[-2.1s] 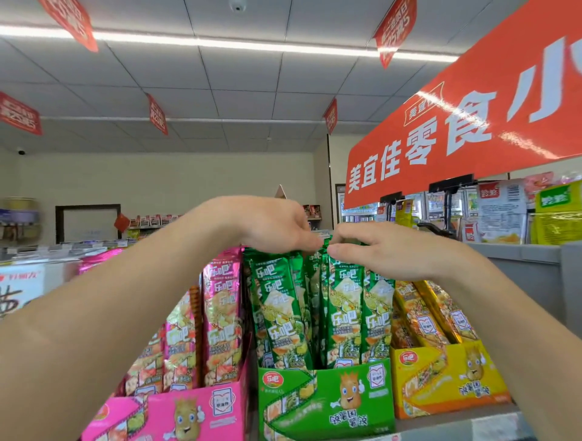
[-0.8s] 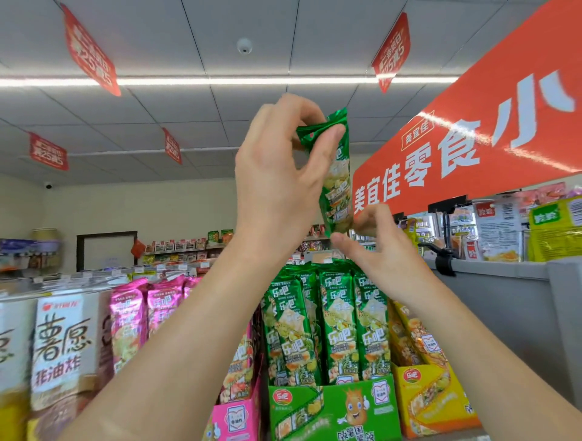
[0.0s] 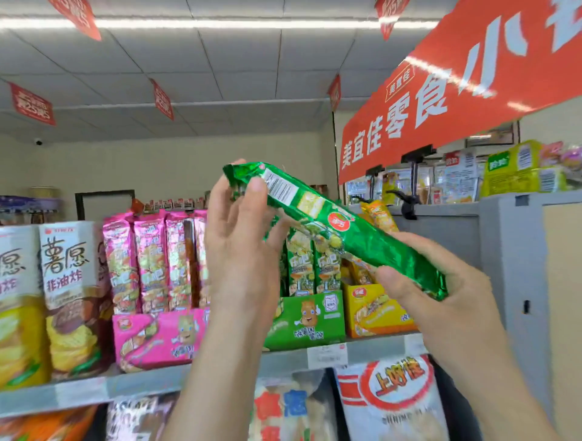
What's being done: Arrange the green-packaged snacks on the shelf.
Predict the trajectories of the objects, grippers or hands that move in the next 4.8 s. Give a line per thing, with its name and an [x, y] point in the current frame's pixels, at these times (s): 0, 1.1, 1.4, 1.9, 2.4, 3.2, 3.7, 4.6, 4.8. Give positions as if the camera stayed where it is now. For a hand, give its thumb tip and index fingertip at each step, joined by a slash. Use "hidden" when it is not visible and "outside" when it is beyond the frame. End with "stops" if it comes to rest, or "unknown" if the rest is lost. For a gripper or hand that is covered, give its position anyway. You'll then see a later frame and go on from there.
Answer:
green snack packet: [338, 227] [449, 364] [456, 369] [461, 375] [447, 369] [444, 415] [408, 346] [356, 152] [343, 104]
left hand: [258, 184]/[258, 168] [471, 382]/[458, 346] [513, 409]/[464, 369] [517, 400]/[471, 363] [454, 382]/[422, 352] [411, 319]/[365, 313] [347, 256]/[336, 245] [311, 232]/[302, 214] [307, 232]/[292, 222]
right hand: [376, 274]/[384, 239] outside/[516, 430] outside/[527, 430] outside/[519, 417] outside/[515, 413] outside [489, 431]/[446, 391] [368, 95]/[385, 71] [359, 60]/[381, 35]

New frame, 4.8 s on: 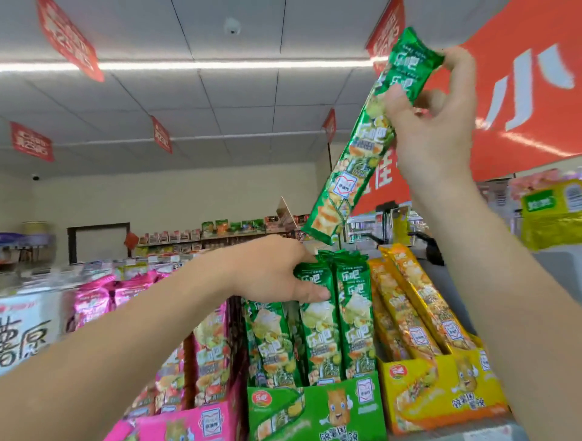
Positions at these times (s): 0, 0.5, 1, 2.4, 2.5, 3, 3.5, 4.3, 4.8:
green snack packet: [371, 141] [309, 238] hidden hidden hidden hidden hidden hidden hidden
green snack packet: hidden hidden hidden hidden [315, 249] [286, 175] [358, 219] outside outside
left hand: [330, 291]/[308, 274] [320, 290]/[305, 271] [330, 294]/[304, 263] [308, 258]/[303, 262] [310, 244]/[299, 247] [259, 113]/[251, 111] [289, 134]/[312, 140] [440, 404]/[454, 398] outside/[475, 431]
right hand: [390, 92]/[419, 64] [303, 221]/[299, 193] [295, 244]/[297, 251] [305, 264]/[303, 257] [307, 261]/[304, 263] [311, 232]/[307, 222] [411, 276]/[401, 252] outside outside

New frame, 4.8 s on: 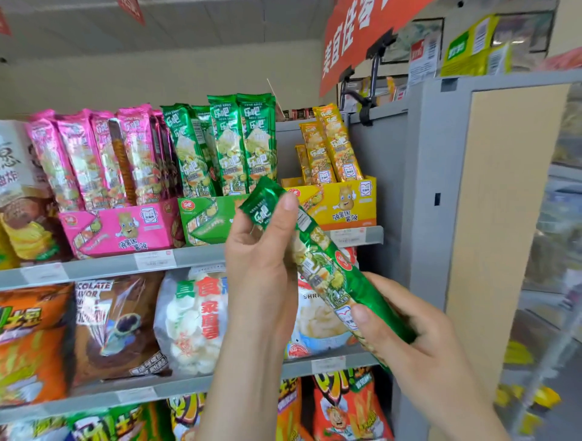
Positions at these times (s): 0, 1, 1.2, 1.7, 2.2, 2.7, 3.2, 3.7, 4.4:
green snack packet: [327, 273] [337, 268] [338, 270] [328, 265] [311, 280] [305, 290] [314, 281] [296, 261] [253, 119]
left hand: [296, 197]/[283, 190] [334, 235]/[313, 220] [335, 236]/[326, 222] [341, 268]/[309, 233] [343, 303]/[335, 283] [325, 311]/[334, 297] [343, 294]/[345, 285] [309, 219]/[277, 198] [242, 82]/[239, 76]
right hand: [355, 311]/[342, 275] [372, 314]/[363, 260] [385, 293]/[359, 270] [380, 292]/[353, 280] [341, 357]/[353, 304] [370, 387]/[369, 321] [353, 374]/[373, 331] [312, 353]/[320, 276] [244, 25]/[247, 0]

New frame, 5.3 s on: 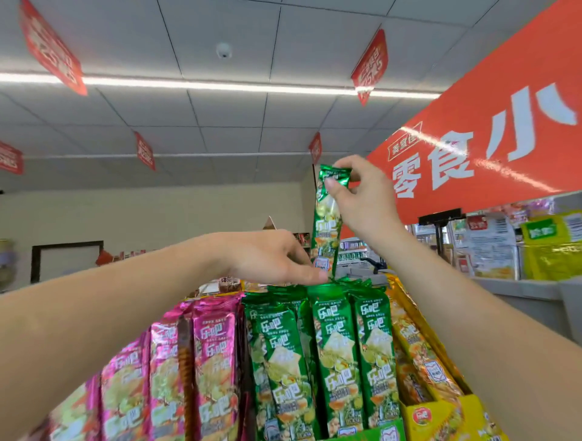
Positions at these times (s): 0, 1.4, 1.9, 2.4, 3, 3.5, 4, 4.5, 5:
green snack packet: [287, 386] [287, 386] [287, 386] [295, 379] [267, 263] outside outside outside outside
left hand: [334, 278]/[321, 279] [309, 283]/[315, 289] [312, 281]/[311, 286] [309, 318]/[297, 301] [286, 129]/[276, 151] [272, 216]/[311, 218] [302, 338]/[332, 338] outside outside
right hand: [326, 178]/[328, 170] [300, 302]/[322, 298] [301, 263]/[289, 262] [300, 295]/[306, 299] [272, 327]/[307, 235] outside/[299, 408] outside outside outside

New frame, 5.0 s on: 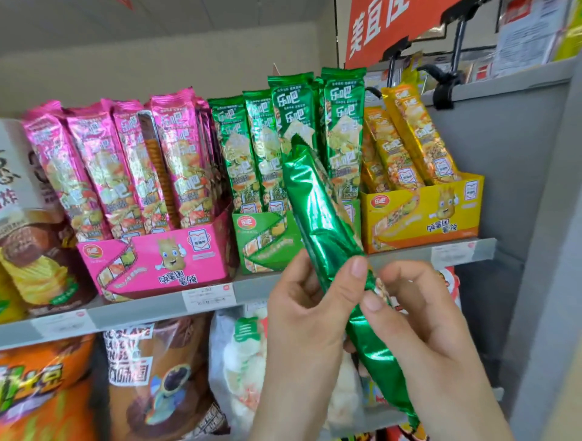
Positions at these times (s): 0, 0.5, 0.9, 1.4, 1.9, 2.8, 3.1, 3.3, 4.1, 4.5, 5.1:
green snack packet: [344, 277] [305, 246] [258, 227] [261, 237] [280, 246] [296, 229] [266, 202] [221, 167] [214, 78] [252, 121] [283, 156]
left hand: [368, 269]/[364, 256] [331, 269]/[332, 254] [261, 260]/[267, 232] [269, 263]/[287, 247] [323, 285]/[314, 286] [295, 254]/[283, 206] [225, 105]/[221, 66] [210, 39]/[184, 29] outside [271, 76]/[263, 3] [302, 130]/[295, 83]
right hand: [374, 321]/[372, 291] [336, 309]/[326, 262] [275, 351]/[303, 284] [286, 383]/[312, 324] [367, 351]/[361, 350] [328, 325]/[334, 276] [315, 277]/[282, 287] [282, 214]/[258, 261] [203, 201]/[240, 128] [285, 215]/[292, 206] [254, 152]/[294, 59]

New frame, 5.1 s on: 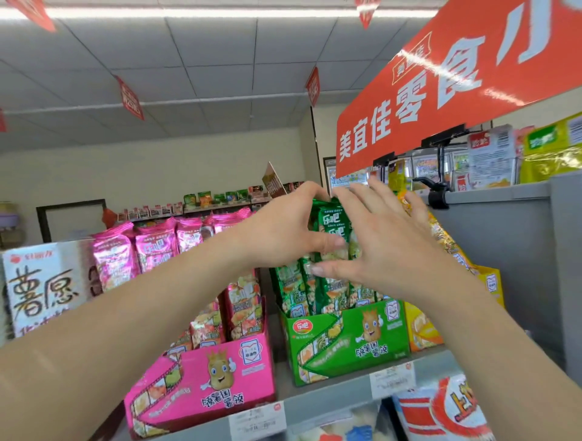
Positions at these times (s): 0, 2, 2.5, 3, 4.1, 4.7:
green snack packet: [334, 264] [333, 242] stops
green snack packet: hidden [344, 198] [453, 303] [495, 377] [457, 385] [437, 394]
left hand: [346, 239]/[332, 199] [270, 191]/[257, 147] [329, 259]/[348, 239] [453, 338]/[344, 294] [503, 409]/[459, 370] [483, 420]/[462, 392]
right hand: [308, 261]/[332, 183] [384, 236]/[392, 197] [486, 351]/[512, 296] outside outside/[528, 428] outside/[540, 436]

